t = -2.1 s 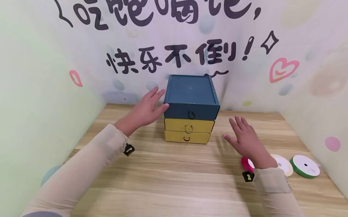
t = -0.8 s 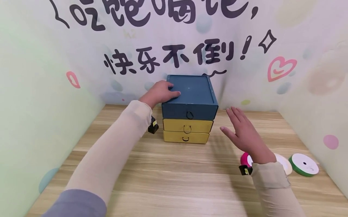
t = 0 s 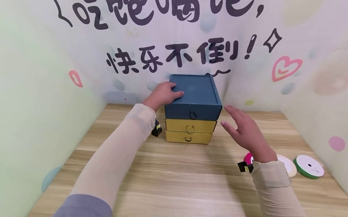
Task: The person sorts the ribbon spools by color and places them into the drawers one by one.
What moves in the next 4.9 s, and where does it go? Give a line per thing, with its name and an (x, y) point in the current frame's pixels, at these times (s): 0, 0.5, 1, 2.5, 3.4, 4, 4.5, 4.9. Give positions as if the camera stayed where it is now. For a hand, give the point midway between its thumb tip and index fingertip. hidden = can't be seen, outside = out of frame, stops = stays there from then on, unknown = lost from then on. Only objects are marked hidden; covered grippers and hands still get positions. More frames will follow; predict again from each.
blue plastic drawer: (193, 112) (193, 112) (193, 112) (193, 112) (193, 112) (193, 114) (194, 116) (194, 120)
right hand: (222, 115) (222, 115) (216, 114) (189, 116) (185, 117) (185, 120) (185, 124) (185, 128)

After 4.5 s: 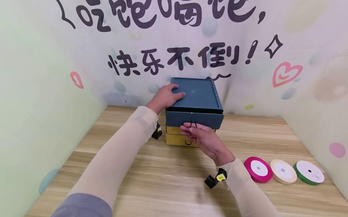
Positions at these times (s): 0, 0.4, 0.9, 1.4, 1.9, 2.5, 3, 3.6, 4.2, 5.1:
blue plastic drawer: (194, 119) (194, 123) (195, 127) (195, 130) (196, 135) (196, 139) (197, 145) (196, 151) (195, 155) (195, 158)
right hand: (186, 127) (186, 131) (186, 135) (186, 139) (186, 144) (186, 150) (185, 156) (184, 161) (183, 165) (183, 173)

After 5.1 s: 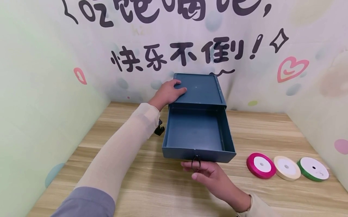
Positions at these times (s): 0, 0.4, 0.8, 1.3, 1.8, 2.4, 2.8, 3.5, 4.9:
right hand: (186, 168) (188, 177) (194, 181) (198, 186) (203, 187) (231, 174) (250, 165) (275, 143) (304, 149)

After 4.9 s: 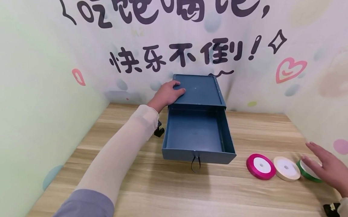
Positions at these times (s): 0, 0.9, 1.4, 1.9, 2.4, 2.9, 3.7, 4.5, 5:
green ribbon spool: (311, 171) (311, 171) (309, 169) (309, 169) (309, 168) (308, 165) (304, 156) (298, 146) (287, 137)
right hand: (303, 149) (305, 159) (308, 160) (305, 162) (304, 163) (303, 160) (300, 152) (292, 143) (284, 138)

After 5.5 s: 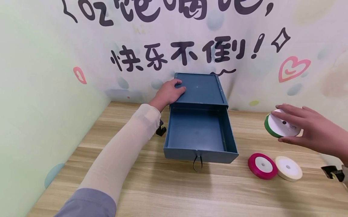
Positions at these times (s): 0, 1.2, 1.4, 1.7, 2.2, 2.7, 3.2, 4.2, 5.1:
green ribbon spool: (282, 124) (245, 107) (239, 106) (226, 106) (210, 111) (201, 118) (199, 121) (198, 123) (196, 126)
right hand: (276, 131) (238, 115) (232, 113) (221, 114) (205, 117) (195, 124) (194, 127) (193, 130) (192, 126)

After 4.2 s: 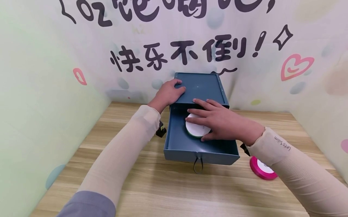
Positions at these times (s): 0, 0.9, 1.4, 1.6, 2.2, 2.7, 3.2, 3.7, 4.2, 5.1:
blue plastic drawer: (201, 156) (201, 156) (201, 156) (201, 156) (201, 156) (201, 156) (201, 156) (200, 151) (199, 145) (197, 125)
green ribbon spool: (198, 124) (196, 126) (196, 126) (196, 126) (196, 126) (196, 126) (196, 126) (196, 124) (197, 120) (195, 110)
right hand: (193, 130) (192, 127) (199, 126) (203, 128) (197, 149) (193, 143) (194, 138) (194, 134) (196, 127) (195, 111)

